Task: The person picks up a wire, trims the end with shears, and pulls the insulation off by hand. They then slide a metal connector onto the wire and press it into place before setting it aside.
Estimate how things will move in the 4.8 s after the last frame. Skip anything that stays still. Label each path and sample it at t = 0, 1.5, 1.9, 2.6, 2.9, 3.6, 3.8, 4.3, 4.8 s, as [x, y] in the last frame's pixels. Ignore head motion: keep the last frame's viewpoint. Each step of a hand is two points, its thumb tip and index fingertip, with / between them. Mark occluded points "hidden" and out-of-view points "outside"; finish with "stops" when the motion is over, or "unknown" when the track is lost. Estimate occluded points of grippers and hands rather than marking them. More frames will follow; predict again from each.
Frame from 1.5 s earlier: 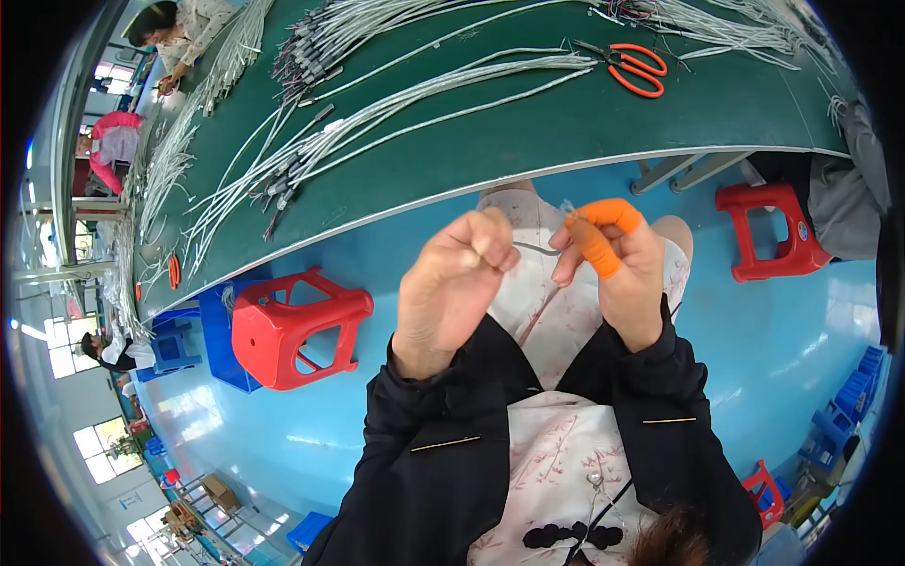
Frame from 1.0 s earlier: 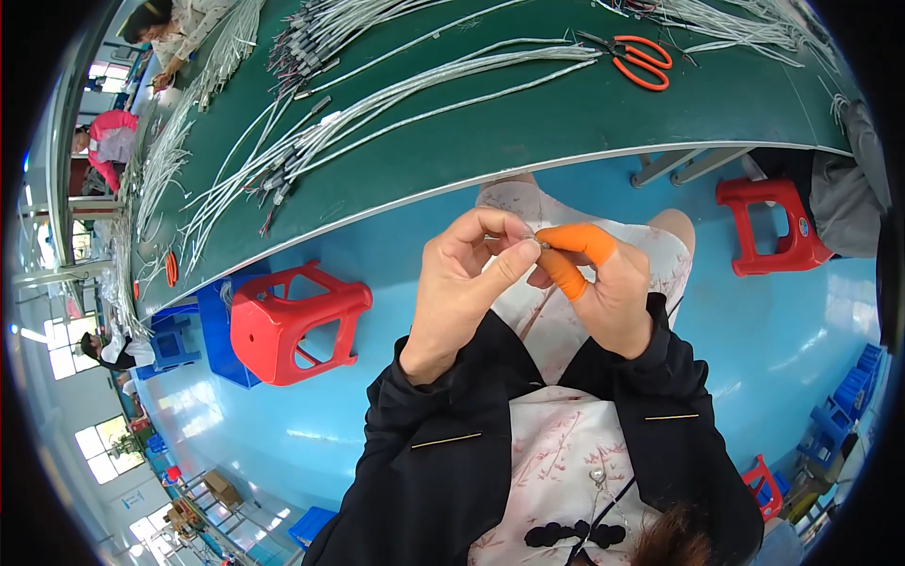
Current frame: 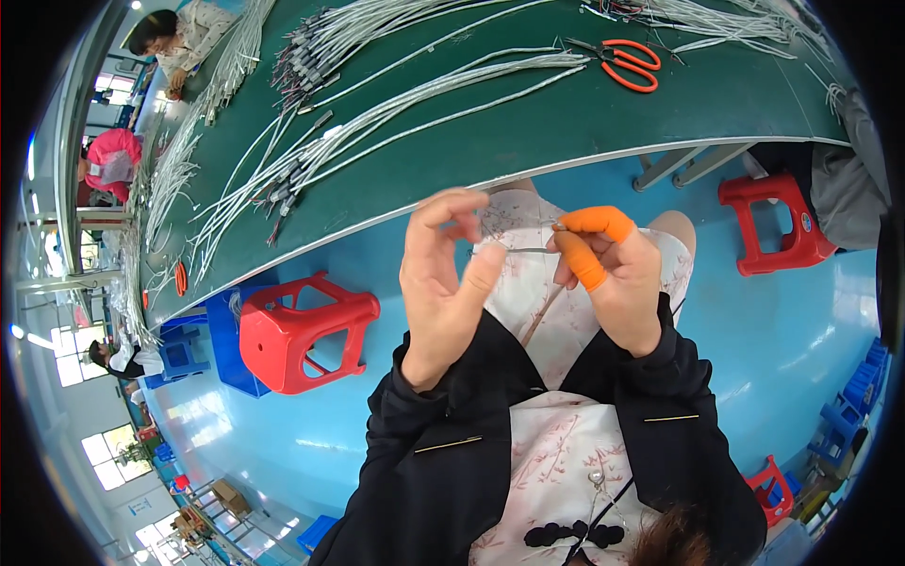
white braided cable: [526, 250] [531, 255] [541, 244] [495, 274] [521, 279] [476, 308] [465, 314] [498, 307] [513, 246]
left hand: [495, 244]/[481, 211] [534, 267]/[530, 252] [523, 265]/[533, 246] [530, 264]/[518, 244] [512, 243]/[508, 240] [436, 293]/[443, 284] [444, 322]/[439, 317] [492, 315]/[490, 305] [489, 265]/[501, 254]
right hand: [568, 245]/[565, 227] [554, 264]/[556, 246] [554, 264]/[549, 257] [541, 270]/[538, 252] [535, 254]/[536, 238] [499, 274]/[487, 259] [495, 308]/[483, 298] [506, 321]/[508, 312] [533, 264]/[520, 273]

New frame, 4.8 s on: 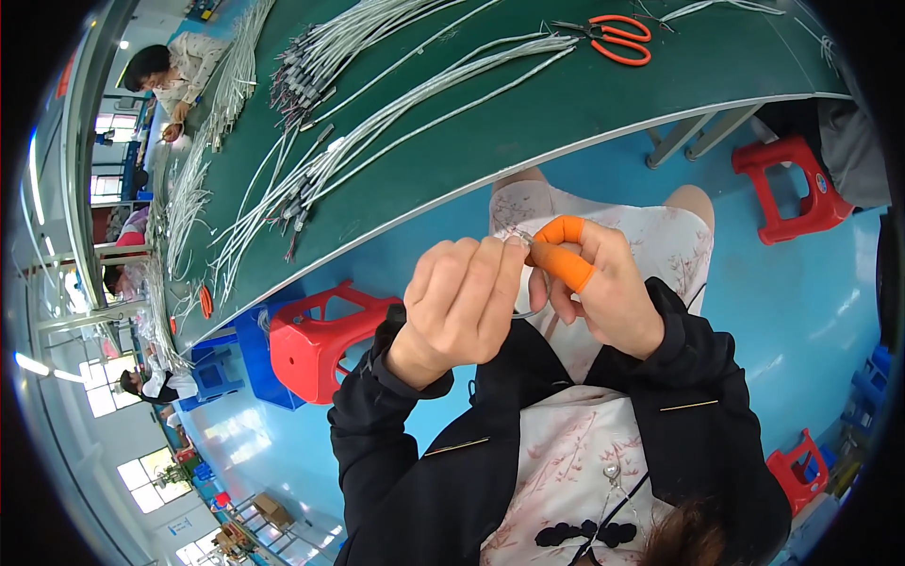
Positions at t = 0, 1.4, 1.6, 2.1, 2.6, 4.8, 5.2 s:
white braided cable: [520, 238] hidden [502, 267] [531, 260] [508, 281] [533, 309] [561, 239]
left hand: [499, 259]/[507, 246] [489, 294]/[494, 279] [488, 324]/[491, 315] [519, 272]/[519, 264] [514, 281]/[499, 263] [541, 260]/[543, 240] [561, 254]/[558, 239]
right hand: [542, 253]/[531, 264] [539, 278]/[521, 263] [532, 310]/[518, 301] [546, 268]/[526, 269] [547, 266]/[531, 270] [566, 248]/[545, 243] [605, 242]/[605, 211]

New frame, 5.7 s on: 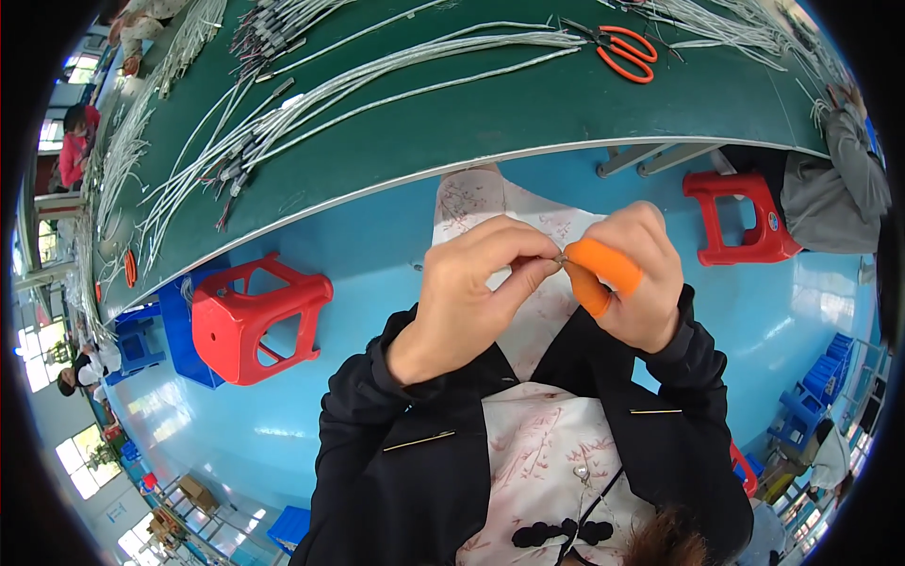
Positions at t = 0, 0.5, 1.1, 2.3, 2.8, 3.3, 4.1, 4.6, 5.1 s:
white braided cable: [557, 259] [529, 241] [565, 264] [534, 258] [450, 265] [447, 265] [535, 291] [530, 298] [513, 253]
left hand: [549, 269]/[551, 250] [546, 297]/[560, 285] [552, 277]/[550, 262] [572, 247]/[568, 237] [575, 237]/[578, 239] [573, 236]/[570, 226] [566, 229]/[576, 234] [560, 226]/[570, 236] [566, 239]/[564, 236]
right hand: [585, 265]/[580, 248] [584, 301]/[572, 299] [598, 272]/[606, 256] [617, 220]/[612, 200] [595, 237]/[602, 221] [602, 241]/[611, 209] [600, 263]/[608, 221] [592, 261]/[593, 226] [595, 257]/[593, 219]

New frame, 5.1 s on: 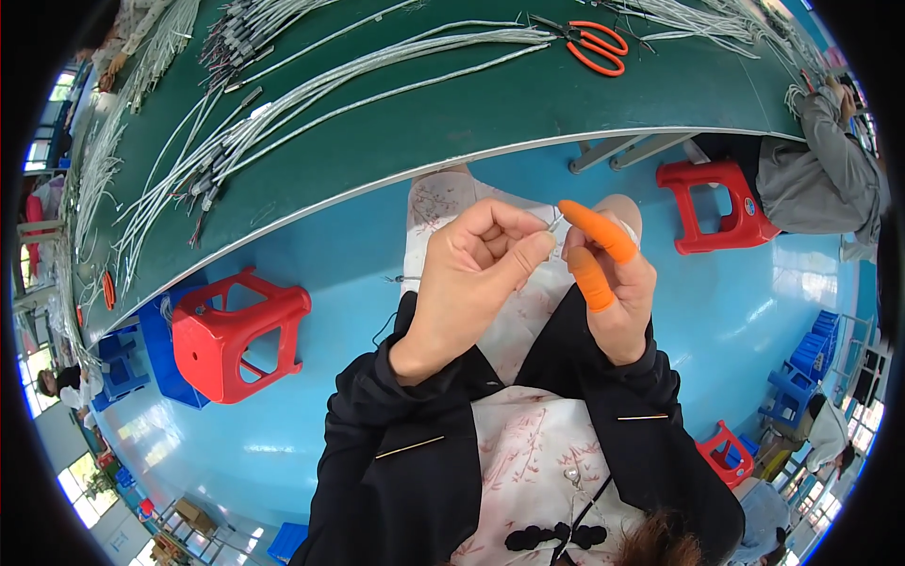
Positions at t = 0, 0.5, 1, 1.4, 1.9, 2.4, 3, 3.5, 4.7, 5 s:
white braided cable: [488, 255] [495, 258] [482, 260] [491, 258] [517, 203] [488, 186] [488, 174] [504, 187] [502, 196] [505, 200]
orange-handled shears: [584, 42] [584, 42] [584, 42] [584, 42] [584, 42] [594, 40] [620, 72] [573, 215] [552, 215] [556, 220]
left hand: [542, 238]/[540, 235] [534, 242]/[526, 225] [526, 237]/[538, 237] [527, 222]/[546, 243] [504, 212]/[523, 211] [481, 192]/[501, 185] [476, 184]/[502, 183] [493, 198]/[508, 188] [498, 207]/[512, 204] [501, 209]/[509, 199]
right hand: [572, 254]/[568, 216] [565, 272]/[566, 229] [561, 274]/[562, 230] [572, 255]/[576, 204] [634, 59]/[628, 36] [625, 65]/[617, 46] [625, 100]/[618, 65] [579, 254]/[574, 183] [567, 239]/[569, 185] [569, 244]/[571, 192]

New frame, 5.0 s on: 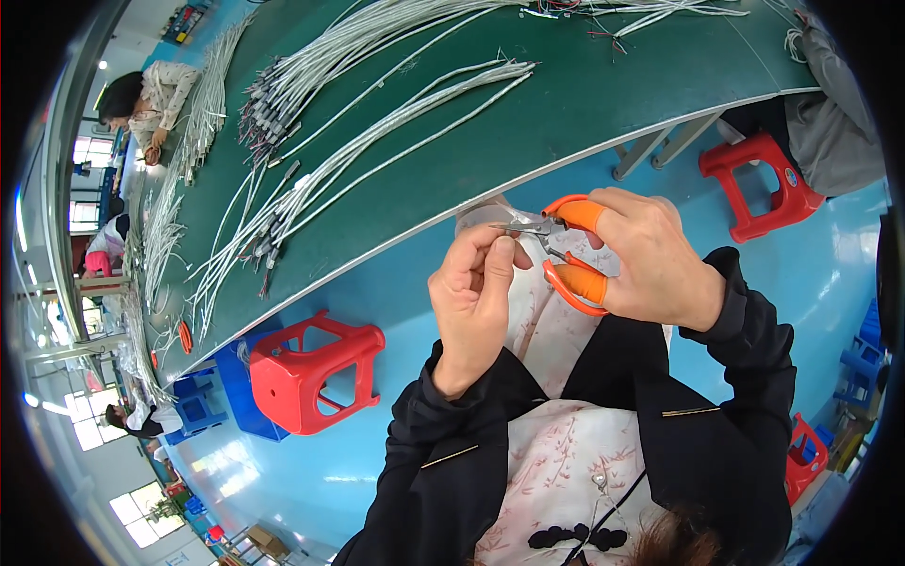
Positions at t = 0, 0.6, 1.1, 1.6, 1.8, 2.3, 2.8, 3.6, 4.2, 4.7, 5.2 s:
white braided cable: [509, 233] [507, 239] [501, 234] [505, 236] [506, 237] [529, 247] [456, 277] [548, 298] [518, 238] [515, 221] [500, 271]
orange-handled shears: [559, 243] [563, 251] [574, 245] [592, 72] [597, 66] stops
left hand: [505, 243]/[514, 232] [506, 250]/[509, 235] [489, 248]/[514, 243] [494, 247]/[518, 245] [494, 249]/[515, 250] [522, 261]/[530, 261] [528, 298]/[542, 276] [535, 297]/[541, 288] [514, 252]/[516, 239] [522, 241]/[509, 216] [510, 237]/[508, 221]
right hand: [577, 263]/[568, 214] [580, 272]/[565, 225] [584, 265]/[570, 220] [606, 77]/[606, 49] [560, 165]/[547, 142] [562, 242]/[544, 235] [572, 271]/[568, 269] [565, 288]/[552, 300] [594, 231]/[581, 215] [531, 249]/[516, 233] [531, 254]/[518, 240]

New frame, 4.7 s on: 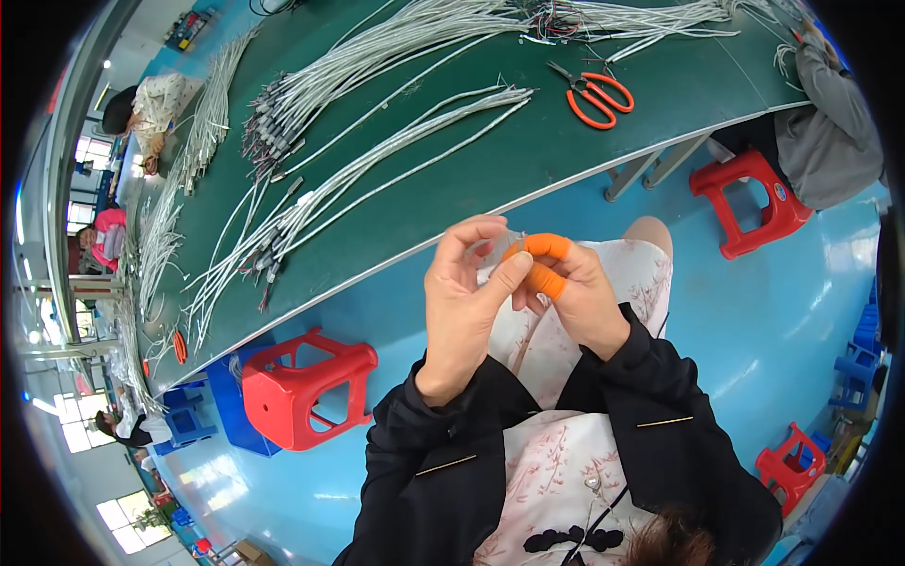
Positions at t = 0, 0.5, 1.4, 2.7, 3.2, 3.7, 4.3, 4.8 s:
white braided cable: [512, 241] [498, 289] [488, 313] [370, 212] [344, 83] hidden hidden hidden
white braided cable: hidden hidden hidden hidden hidden hidden [155, 46] [469, 287]
left hand: [518, 260]/[507, 237] [507, 257]/[505, 241] [496, 257]/[497, 254] [292, 284]/[278, 264] [316, 124]/[313, 108] [374, 62]/[371, 58] [155, 45]/[154, 48] [381, 337]/[384, 313]
right hand: [527, 267]/[512, 253] [527, 273]/[514, 259] [529, 284]/[519, 285] [579, 103]/[561, 91] [587, 105]/[583, 94] [589, 129]/[582, 117] [557, 120]/[536, 119] [575, 178]/[511, 158]

